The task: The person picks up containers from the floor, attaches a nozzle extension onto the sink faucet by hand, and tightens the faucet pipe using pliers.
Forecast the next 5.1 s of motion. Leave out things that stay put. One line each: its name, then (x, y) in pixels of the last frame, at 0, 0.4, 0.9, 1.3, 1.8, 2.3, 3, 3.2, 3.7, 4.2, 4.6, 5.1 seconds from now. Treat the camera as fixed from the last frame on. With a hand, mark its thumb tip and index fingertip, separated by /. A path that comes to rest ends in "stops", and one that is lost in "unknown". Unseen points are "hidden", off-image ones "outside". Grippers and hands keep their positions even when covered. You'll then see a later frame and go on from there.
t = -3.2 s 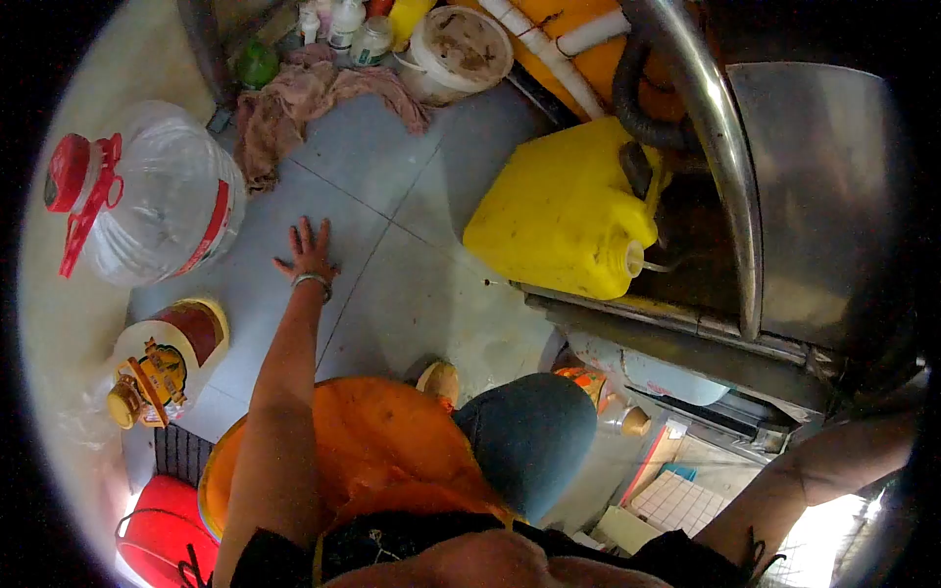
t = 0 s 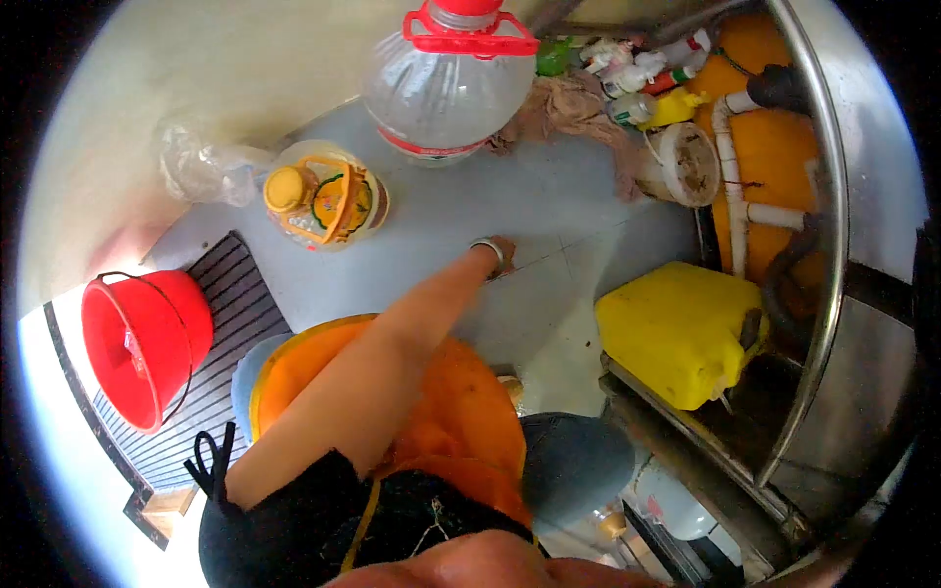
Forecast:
clear plastic bag: (210, 166) (210, 166) (210, 166) (234, 162) (219, 274) (448, 299) (541, 99) (592, 49) (616, 71) (643, 54) stops
pinkish-brown rag: (569, 115) (569, 115) (569, 115) (569, 115) (569, 115) (561, 92) (566, 182) (533, 191) (548, 128) stops
cooking oil bottle with yellow cap: (325, 197) (325, 197) (325, 197) (325, 197) (325, 197) (325, 197) (325, 197) (325, 197) (325, 197) (326, 194) (328, 164) (463, 154)

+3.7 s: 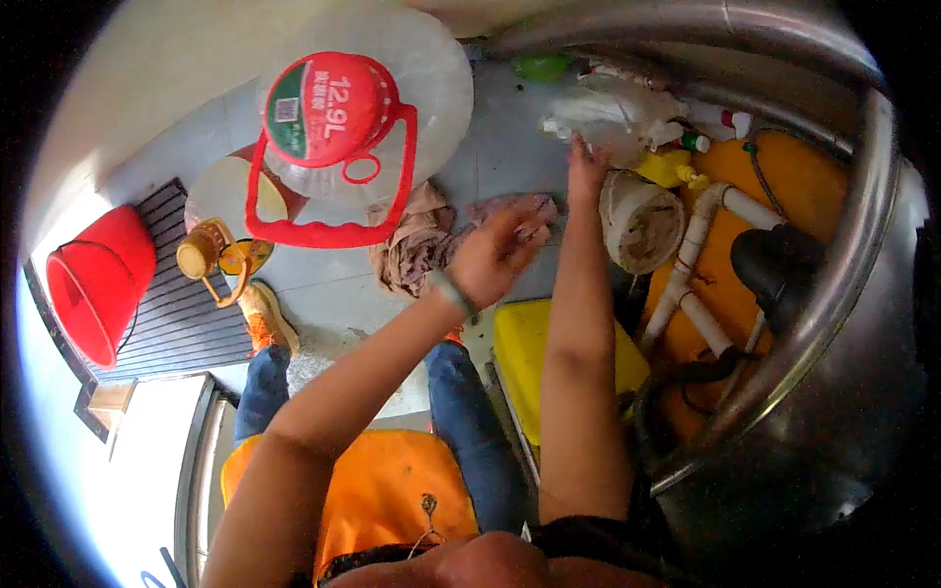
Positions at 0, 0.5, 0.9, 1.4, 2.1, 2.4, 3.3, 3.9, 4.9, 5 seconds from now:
clear plastic bag: (603, 121) (639, 127) stops
pinkish-brown rag: (434, 243) (434, 243) (434, 243) (434, 243) (434, 243) (434, 243) (434, 243) (404, 232) (304, 150) (304, 150)
cooking oil bottle with yellow cap: (231, 220) (238, 214) (229, 216) (329, 268) (551, 140) stops
red plastic bucket: (100, 282) (100, 282) (100, 282) (100, 282) (100, 282) (100, 282) (101, 281) (126, 297) (401, 350) (464, 338)
left hand: (539, 243)/(541, 212) (234, 309)/(224, 290) (212, 286)/(226, 275) (327, 342)/(332, 324) (549, 179)/(550, 174) (494, 217)/(490, 191) (119, 327)/(126, 317) (91, 369)/(92, 370) (389, 381)/(378, 349) (416, 353)/(405, 323)
right hand: (571, 136)/(592, 140) (407, 176)/(362, 164) (459, 172)/(432, 153) (377, 291)/(389, 270) (437, 280)/(441, 275) (432, 290)/(434, 282) (404, 315)/(403, 308) (355, 258)/(372, 245) (478, 442)/(479, 433) (478, 448)/(478, 439)

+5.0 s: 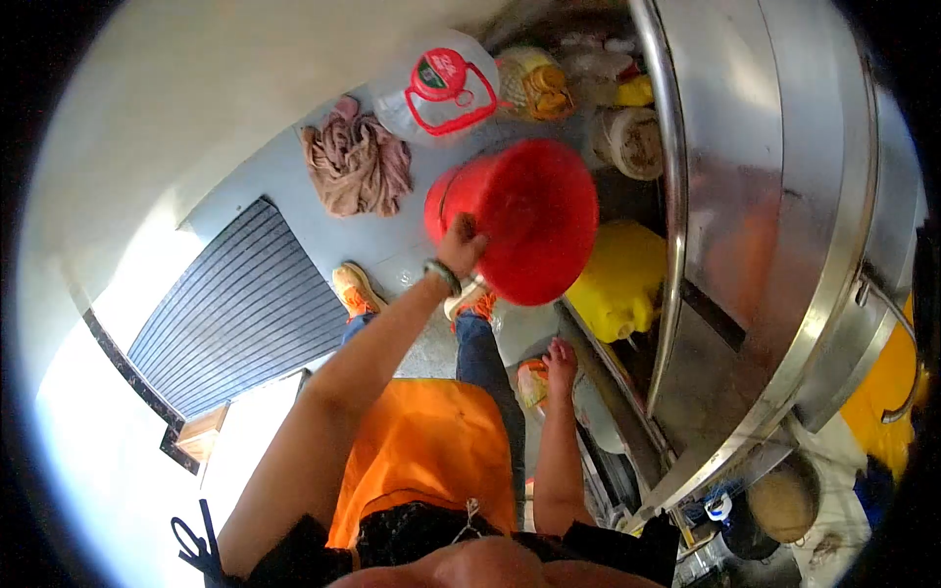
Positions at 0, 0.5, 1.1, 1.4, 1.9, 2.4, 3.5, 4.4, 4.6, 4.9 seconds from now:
left hand: (486, 237)/(474, 221) (323, 267)/(305, 239) (211, 379)/(205, 351) (233, 333)/(234, 304) (317, 291)/(324, 265) (415, 410)/(414, 386) (784, 502)/(786, 478) (867, 325)/(870, 322) (847, 326)/(852, 317) (821, 361)/(819, 341)
right hand: (554, 342)/(554, 339) (536, 406)/(530, 404) (519, 447)/(510, 442) (510, 455)/(507, 451) (497, 481)/(491, 474) (492, 511)/(487, 504) (701, 575)/(699, 568) (845, 363)/(847, 353) (835, 348)/(839, 345) (792, 331)/(798, 335)

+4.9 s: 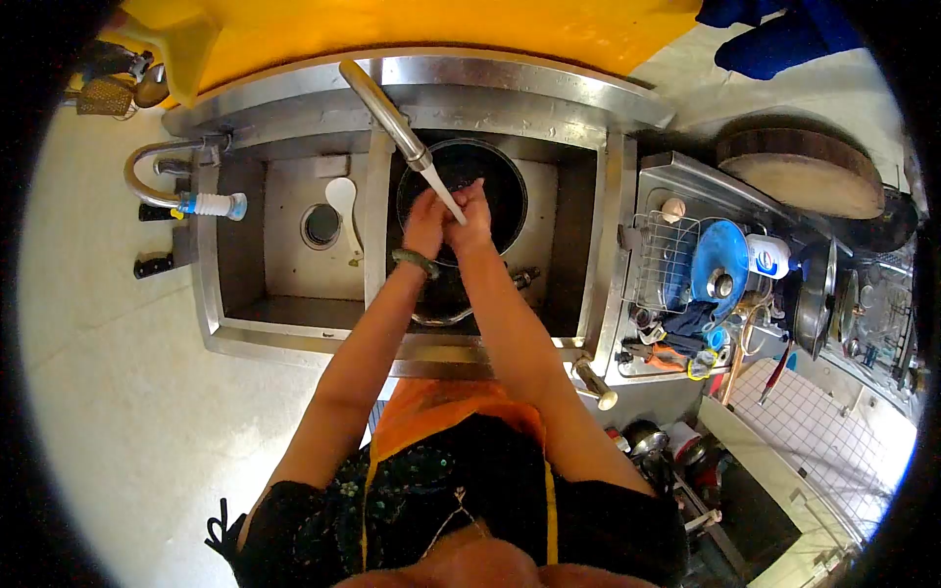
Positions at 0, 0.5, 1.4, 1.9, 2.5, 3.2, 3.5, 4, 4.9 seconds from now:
chrome faucet lever handle: (379, 128) (379, 128) (392, 128) (395, 128) stops
curved chrome faucet pipe: (453, 318) (453, 318) (453, 318) (453, 318) (475, 304) (500, 252) (491, 232) (508, 242) (513, 238)
pink and white nozzle extension with yellow key: (411, 270) (411, 270) (411, 270) (409, 272) (407, 275) (466, 346) (477, 335) (489, 331) (492, 327)
left hand: (453, 199)/(450, 184) (456, 174)/(442, 146) (403, 118)/(406, 124) (457, 251)/(463, 228) (450, 328)/(442, 309) (480, 308)/(481, 316) (465, 280)/(473, 293) (516, 288)/(504, 299) (518, 279)/(514, 287)
right hand: (475, 181)/(464, 189) (481, 175)/(458, 161) (514, 241)/(507, 229) (574, 264)/(588, 248) (563, 311)/(564, 295) (465, 379)/(451, 347) (478, 353)/(472, 336) (491, 329)/(500, 340) (508, 338)/(510, 329)

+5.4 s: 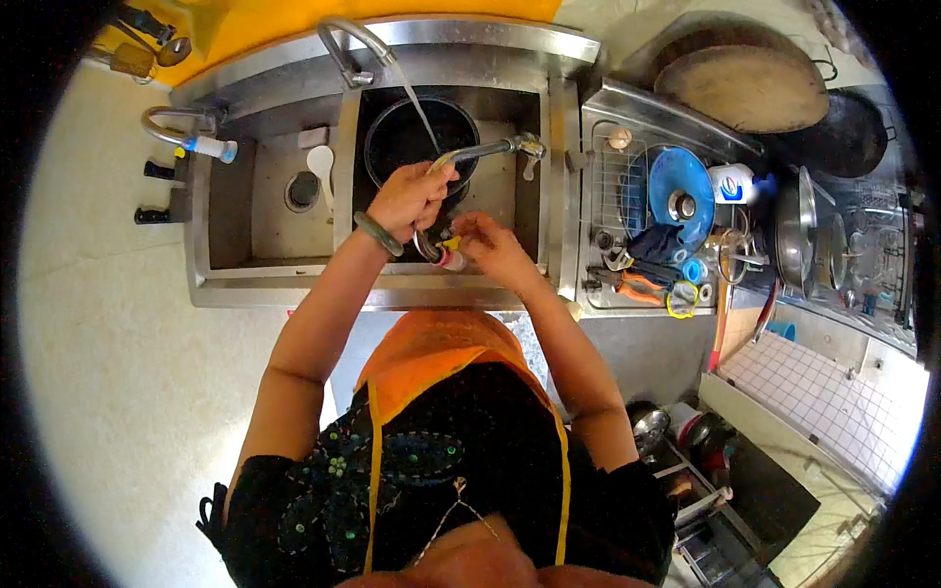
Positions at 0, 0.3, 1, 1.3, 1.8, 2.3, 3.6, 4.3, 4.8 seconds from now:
curved chrome faucet pipe: (460, 154) (456, 168) (447, 170) (444, 170) (441, 168) (435, 163) (441, 194) (442, 211) (456, 245)
pink and white nozzle extension with yellow key: (453, 257) (452, 269) (450, 273) (449, 277) (450, 277) (470, 268) (503, 242) (504, 196) (484, 194)
left hand: (449, 162)/(452, 179) (446, 175)/(450, 191) (437, 173)/(449, 188) (431, 169)/(445, 185) (433, 171)/(445, 181) (419, 152)/(443, 165) (461, 210)/(437, 192) (447, 220)/(434, 215) (470, 215)/(478, 207)
right hand: (461, 240)/(458, 237) (456, 257)/(456, 250) (459, 259)/(455, 250) (453, 252)/(454, 248) (465, 251)/(461, 239) (453, 259)/(448, 253) (486, 233)/(478, 213) (494, 210)/(505, 204) (495, 223)/(501, 215)

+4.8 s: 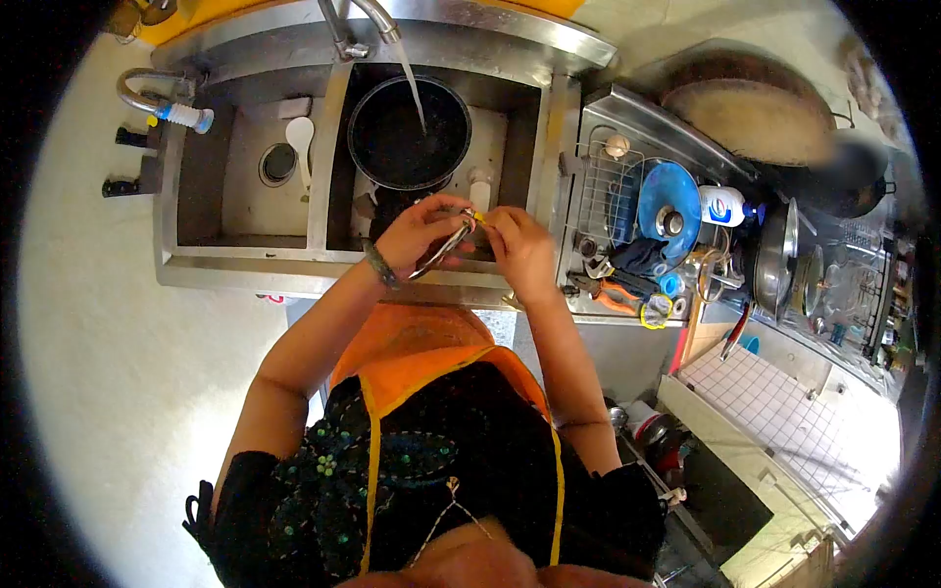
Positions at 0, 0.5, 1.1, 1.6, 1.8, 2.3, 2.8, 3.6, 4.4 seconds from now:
curved chrome faucet pipe: (443, 248) (438, 247) (438, 248) (439, 246) (437, 245) (432, 245) (428, 249) (423, 241) (415, 238)
pink and white nozzle extension with yellow key: (479, 198) (473, 192) (474, 191) (472, 192) (470, 192) (467, 192) (466, 202) (451, 245) (442, 239)
left hand: (459, 216)/(467, 207) (454, 207)/(460, 203) (457, 209)/(463, 205) (454, 208)/(461, 203) (452, 206)/(460, 203) (451, 209)/(458, 204) (450, 219)/(450, 202) (442, 246)/(432, 247) (432, 241)/(423, 247)
right hand: (485, 227)/(492, 219) (477, 220)/(487, 213) (480, 220)/(489, 212) (479, 223)/(482, 212) (479, 228)/(484, 221) (475, 221)/(481, 219) (474, 243)/(481, 211) (440, 254)/(439, 234) (433, 253)/(434, 236)

